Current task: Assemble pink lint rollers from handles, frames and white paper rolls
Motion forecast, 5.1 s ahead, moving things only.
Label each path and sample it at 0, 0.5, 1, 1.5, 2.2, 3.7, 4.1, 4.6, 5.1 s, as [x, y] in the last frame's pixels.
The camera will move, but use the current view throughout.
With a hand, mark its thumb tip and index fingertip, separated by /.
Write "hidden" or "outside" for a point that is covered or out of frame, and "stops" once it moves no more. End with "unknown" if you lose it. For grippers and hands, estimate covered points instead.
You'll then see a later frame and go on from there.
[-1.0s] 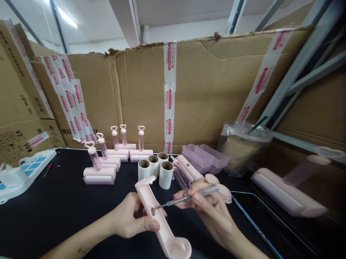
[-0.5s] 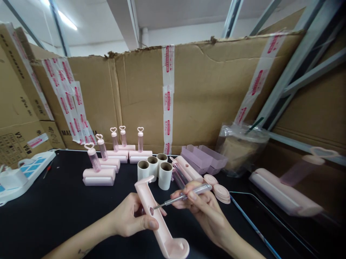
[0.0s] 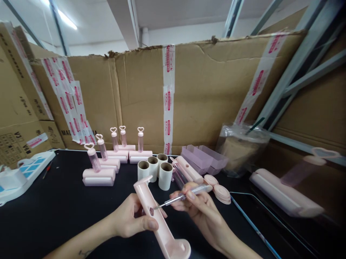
clear-handled screwdriver: [187, 196] [213, 192] [200, 199] [202, 201] [204, 197] [185, 199] [182, 202] [188, 229] hidden
pink roller frame: [160, 221] [162, 202] [162, 215] [164, 215] [158, 204] [158, 222] [160, 216] [162, 209] [189, 156]
translucent heart-topped handle: [139, 212] [142, 206] [145, 202] [144, 206] [144, 197] [139, 211] [140, 211] [144, 210] [149, 207]
left hand: [159, 225]/[165, 217] [154, 217]/[165, 194] [156, 218]/[150, 174] [157, 221]/[161, 196] [150, 205]/[148, 168] [156, 223]/[155, 216] [158, 221]/[158, 212] [163, 219]/[158, 204] [153, 212]/[163, 209]
right hand: [187, 193]/[184, 195] [219, 181]/[212, 184] [200, 196]/[197, 194] [203, 200]/[199, 199] [206, 193]/[203, 192] [188, 195]/[184, 196] [183, 198]/[179, 199] [177, 222]/[172, 207] [187, 167]/[189, 166]

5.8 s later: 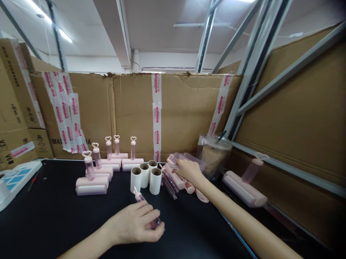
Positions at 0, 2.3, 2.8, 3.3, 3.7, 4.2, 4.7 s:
clear-handled screwdriver: hidden [215, 190] [222, 195] stops
pink roller frame: [174, 161] [182, 170] stops
translucent heart-topped handle: [148, 211] [168, 204] [168, 203] [167, 185] [168, 183] hidden hidden
pink roller frame: [92, 181] [92, 181] [92, 181] [94, 182] [93, 185] [147, 194] [159, 204]
translucent heart-topped handle: [89, 166] [89, 166] [89, 166] [90, 166] [89, 169] [135, 167] [134, 187]
translucent purple roller cover: [91, 190] [91, 190] [91, 190] [95, 190] [92, 195] [150, 211] [177, 208]
white paper roll: hidden hidden hidden hidden hidden [150, 207] [174, 208]
left hand: [152, 220]/[162, 226] [110, 180]/[103, 183] [90, 173]/[80, 171] [89, 188]/[87, 179] [89, 192]/[90, 183] [140, 203]/[141, 187] [143, 204]/[151, 195]
right hand: [175, 167]/[177, 165] [216, 190]/[217, 191] [167, 204]/[167, 198] [165, 174]/[164, 173] [170, 172]/[166, 169] [165, 225]/[158, 179] [182, 198]/[167, 187]

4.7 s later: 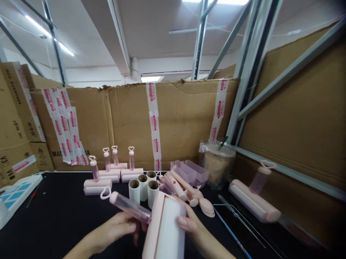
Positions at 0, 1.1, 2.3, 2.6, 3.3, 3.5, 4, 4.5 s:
pink roller frame: [154, 225] [146, 225] [141, 217] [139, 231] hidden hidden hidden hidden
translucent heart-topped handle: [128, 206] [132, 233] [137, 239] [137, 248] hidden hidden hidden hidden
translucent purple roller cover: [173, 230] [193, 169] [191, 166] stops
white paper roll: [171, 230] [159, 224] [142, 204] [139, 215] [137, 241] [137, 250] outside outside
left hand: [137, 226]/[147, 213] [136, 235]/[137, 233] outside/[142, 233] [125, 224]/[127, 208] unknown
right hand: [177, 219]/[164, 203] [195, 166]/[202, 165] [158, 208]/[158, 198] [156, 220]/[158, 211] outside/[151, 246] outside/[152, 241] outside/[152, 248] outside/[152, 251]

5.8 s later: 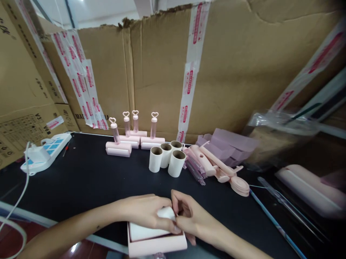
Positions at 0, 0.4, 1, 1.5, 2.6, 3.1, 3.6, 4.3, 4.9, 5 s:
pink roller frame: [158, 245] [161, 239] [171, 202] [170, 204] [167, 210] stops
translucent heart-topped handle: hidden [166, 252] [169, 221] [167, 221] stops
white paper roll: [151, 224] [153, 219] [132, 174] [153, 184] [122, 147] [127, 148] [141, 155] [144, 155] stops
round pink end caps: hidden hidden hidden [123, 179] [121, 180] [118, 179] [144, 201] [172, 184] [169, 188] [173, 189]
left hand: [181, 233]/[177, 217] [178, 212]/[174, 209] [146, 158]/[142, 152] [163, 190]/[167, 179] [130, 147]/[118, 135] [131, 143]/[124, 135] [145, 153]/[140, 144] [168, 192]/[171, 176] [162, 193]/[163, 172] [164, 197]/[164, 171]
right hand: [176, 222]/[176, 211] [180, 218]/[177, 205] [190, 194]/[186, 188] [178, 194]/[174, 176] [131, 185]/[130, 178] [120, 184]/[123, 180] [150, 207]/[149, 197] [176, 180]/[169, 178] [166, 194]/[170, 188] [172, 193]/[176, 187]

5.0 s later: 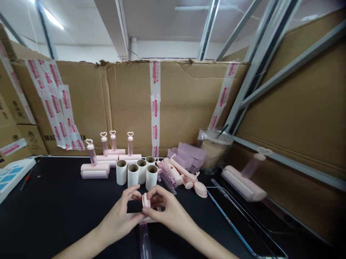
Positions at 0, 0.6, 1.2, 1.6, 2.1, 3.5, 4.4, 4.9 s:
clear-handled screwdriver: [221, 189] [221, 189] [221, 189] [207, 190] [178, 192] [172, 198] [165, 199] [163, 199]
pink roller frame: [146, 219] [144, 219] [147, 213] [146, 231] [140, 206] [145, 213] [141, 216] [140, 217]
translucent heart-topped handle: [145, 241] [144, 251] [137, 230] [132, 220] [125, 213] [126, 213] [124, 217] [123, 216]
round pink end caps: [146, 201] [194, 197] stops
left hand: [140, 212]/[138, 186] [144, 224]/[146, 209] [136, 238]/[131, 237] [136, 231]/[137, 217] [137, 220]/[138, 201] [141, 221]/[142, 214] [141, 227]/[137, 220] [139, 225]/[136, 221]
right hand: [145, 206]/[149, 199] [193, 200]/[191, 194] [212, 172]/[211, 174] unknown

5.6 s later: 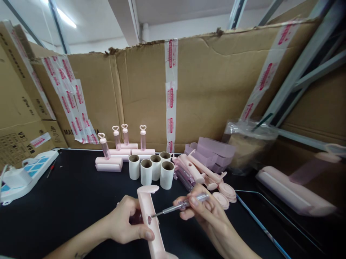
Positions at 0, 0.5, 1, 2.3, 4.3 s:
clear-handled screwdriver: [183, 206] [217, 199] [194, 210] hidden hidden
pink roller frame: [154, 226] [154, 208] [173, 192] hidden hidden
translucent heart-topped handle: [136, 217] [134, 207] [147, 205] [157, 207] [186, 184]
assembled pink lint roller: [109, 161] [109, 161] [109, 161] [109, 161] [104, 169]
left hand: [155, 237]/[152, 227] [153, 217]/[152, 201] [161, 229]/[157, 199] [151, 219]/[161, 209] [100, 175]/[102, 160]
right hand: [192, 194]/[192, 200] [227, 181]/[222, 187] [175, 205]/[171, 190] [175, 184]/[175, 171] [240, 177]/[233, 172]

